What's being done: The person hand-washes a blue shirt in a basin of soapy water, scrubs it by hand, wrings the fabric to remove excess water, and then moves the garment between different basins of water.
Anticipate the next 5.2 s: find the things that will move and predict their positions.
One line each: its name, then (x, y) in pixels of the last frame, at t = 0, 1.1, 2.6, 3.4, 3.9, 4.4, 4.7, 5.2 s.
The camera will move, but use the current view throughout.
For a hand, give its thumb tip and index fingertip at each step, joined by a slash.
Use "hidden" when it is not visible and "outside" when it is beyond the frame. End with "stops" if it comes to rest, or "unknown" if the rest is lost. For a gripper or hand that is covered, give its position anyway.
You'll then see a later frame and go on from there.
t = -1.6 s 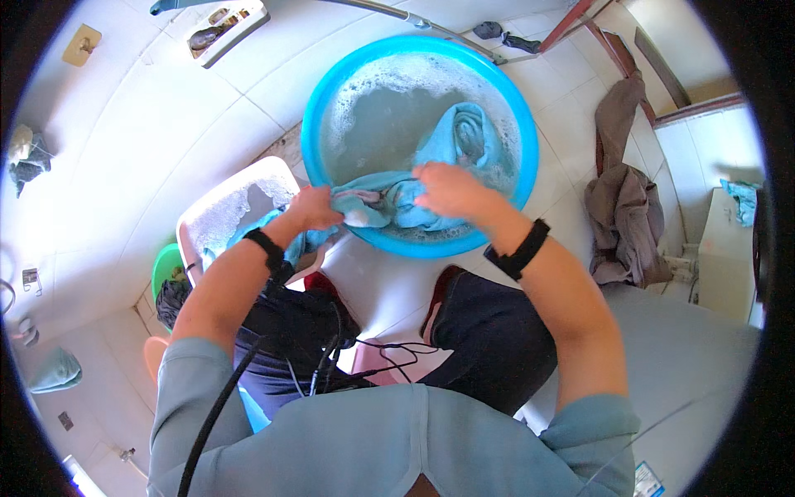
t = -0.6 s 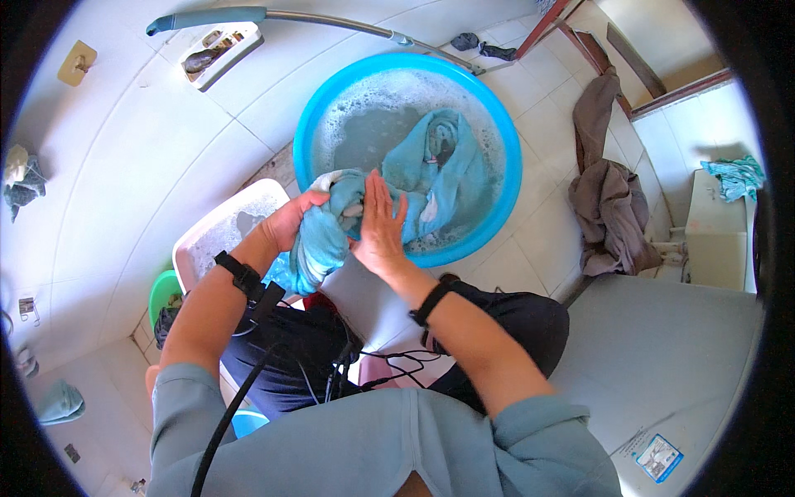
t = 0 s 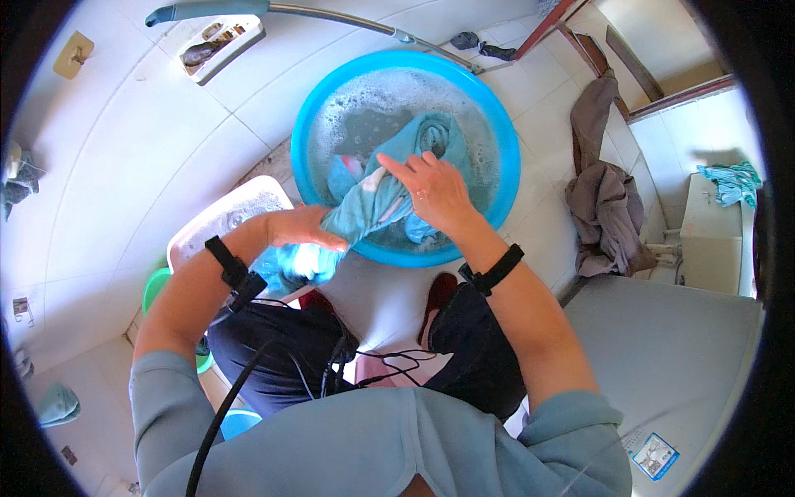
light blue fleece garment: (370, 201) (372, 202) (364, 192) (402, 199) (399, 210) (359, 179) (367, 193) (389, 180)
left hand: (347, 252)/(351, 231) (333, 201)/(353, 190) (348, 221)/(344, 179) (303, 156)/(359, 180) (407, 131)/(478, 174) (342, 206)/(341, 169) (348, 200)/(350, 171) (340, 246)/(373, 236)
right hand: (413, 182)/(387, 159) (376, 218)/(360, 193) (386, 208)/(389, 189) (343, 252)/(314, 239) (354, 161)/(378, 120) (388, 174)/(385, 143) (370, 215)/(379, 199) (405, 159)/(417, 138)

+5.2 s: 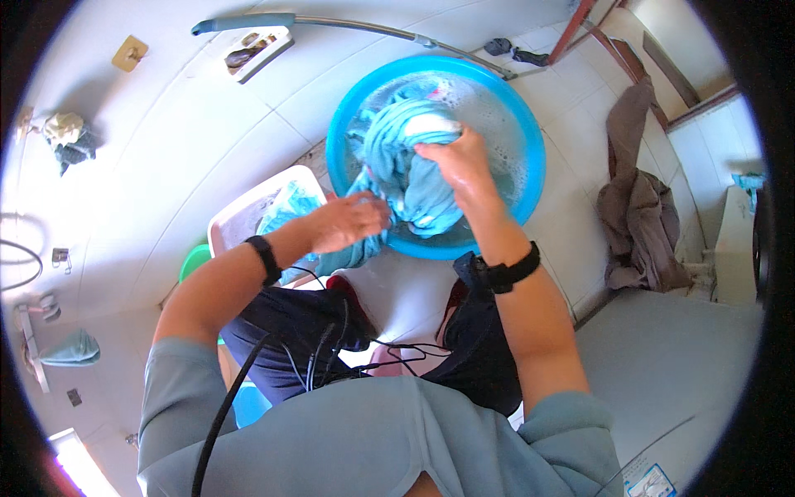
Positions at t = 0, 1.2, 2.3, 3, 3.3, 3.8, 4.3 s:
light blue fleece garment: (400, 168) (323, 213) (301, 244) (314, 249) (302, 233) (267, 211) (215, 216)
left hand: (361, 231)/(390, 222) (219, 256)/(220, 255) (263, 280)/(257, 249) (290, 280)/(289, 256) (285, 263)/(273, 239) (246, 215)/(251, 209) (125, 210)/(136, 202)
right hand: (412, 148)/(428, 132) (350, 219)/(361, 189) (325, 251)/(306, 245) (328, 244)/(329, 242) (295, 231)/(285, 218) (237, 211)/(232, 194) (251, 189)/(243, 161)

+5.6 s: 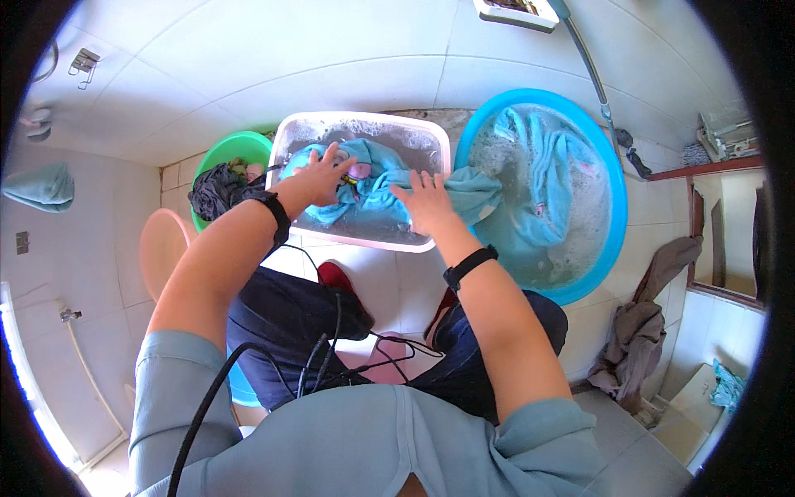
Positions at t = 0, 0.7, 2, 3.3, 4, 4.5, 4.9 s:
light blue fleece garment: (388, 184) (392, 194) (382, 183) (359, 174) (394, 195) (377, 184) (401, 192)
left hand: (332, 201)/(357, 157) (345, 224)/(360, 199) (328, 134)/(379, 133) (304, 98)/(354, 96) (327, 159)/(378, 181) (320, 101)/(383, 107) (401, 151)/(419, 164)
right hand: (412, 210)/(394, 186) (416, 223)/(416, 216) (384, 215)/(380, 168) (363, 199)/(350, 146) (390, 149)/(388, 134) (389, 172)/(369, 143) (421, 115)/(407, 122)

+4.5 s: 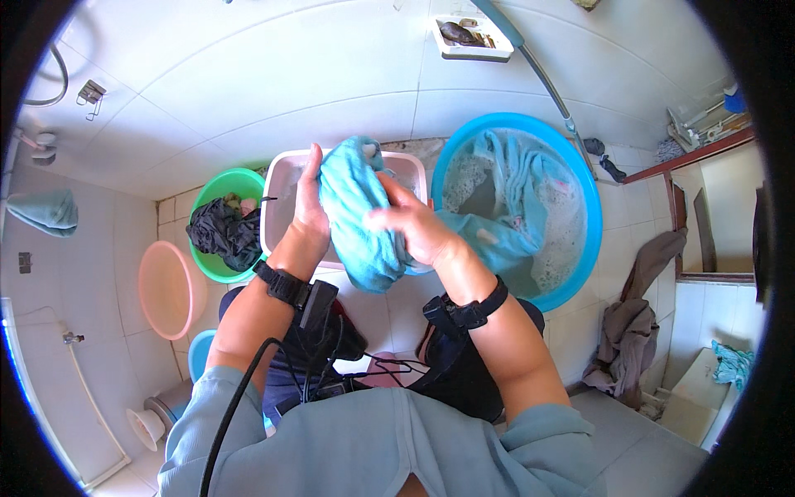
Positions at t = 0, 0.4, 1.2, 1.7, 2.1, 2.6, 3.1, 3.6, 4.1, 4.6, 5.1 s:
light blue fleece garment: (364, 214) (385, 220) (376, 219) (387, 210) (401, 223) (363, 207) (388, 222) (361, 198) (381, 222) (351, 210) (358, 218)
left hand: (312, 144)/(366, 148) (383, 185)/(399, 195) (327, 168)/(380, 173) (356, 179)/(400, 201) (393, 198)/(403, 203) (330, 185)/(362, 207) (373, 201)/(381, 204) (343, 182)/(371, 207) (363, 190)/(369, 207) (332, 176)/(369, 214) (352, 194)/(373, 211)
right hand: (373, 203)/(356, 179) (398, 152)/(387, 158) (408, 144)/(396, 151) (415, 132)/(393, 140) (389, 152)/(393, 136) (398, 133)/(361, 142) (372, 164)/(379, 141) (394, 121)/(360, 136) (364, 157)/(383, 144) (365, 138)/(343, 149) (347, 144)/(352, 142)

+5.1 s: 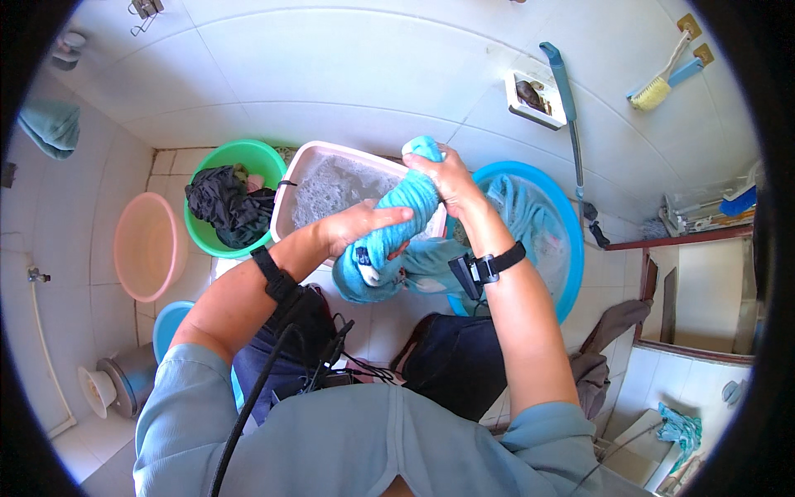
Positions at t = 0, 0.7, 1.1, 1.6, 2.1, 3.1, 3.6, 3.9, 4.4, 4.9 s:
light blue fleece garment: (400, 230) (411, 241) (408, 274) (402, 256) (366, 267) (413, 226) (382, 320) (377, 318) (389, 304) (372, 227)
left hand: (410, 208)/(415, 228) (413, 250)/(387, 220) (327, 230)/(344, 268) (379, 222)/(391, 184) (347, 230)/(388, 238) (390, 216)/(396, 186) (387, 239)/(435, 291) (353, 230)/(407, 249) (341, 200)/(440, 213) (366, 266)/(352, 232)
right hand: (407, 158)/(407, 155) (399, 198)/(413, 176) (404, 229)/(426, 190) (428, 273)/(518, 218) (422, 162)/(439, 125) (405, 238)/(421, 216) (383, 278)/(374, 270) (392, 298)/(382, 278) (359, 214)/(417, 196) (402, 218)/(396, 190)

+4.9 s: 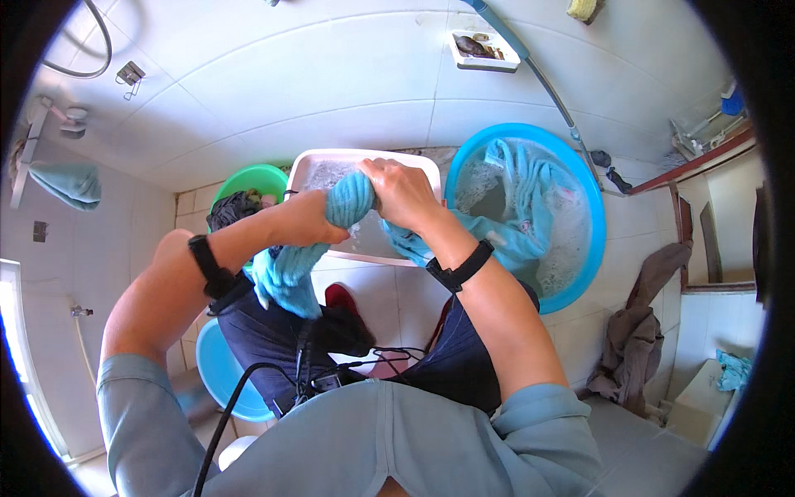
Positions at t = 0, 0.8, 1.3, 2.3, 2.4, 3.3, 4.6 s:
light blue fleece garment: (350, 205) (362, 211) (390, 225) (389, 204) (369, 198) (308, 217) (316, 271)
small blue plastic basin: (230, 370) (230, 370) (230, 370) (250, 342) (253, 341) (182, 356) (285, 318)
left hand: (348, 239)/(335, 214) (345, 226)/(328, 176) (99, 307)/(109, 290) (285, 375)/(287, 376) (288, 373)/(291, 375) (204, 357)/(202, 352) (251, 315)/(241, 310)
right hand: (379, 193)/(364, 168) (362, 219)/(369, 193) (399, 189)/(399, 163) (401, 153)/(411, 126) (373, 146)/(384, 115) (306, 175)/(316, 140) (267, 307)/(254, 308)

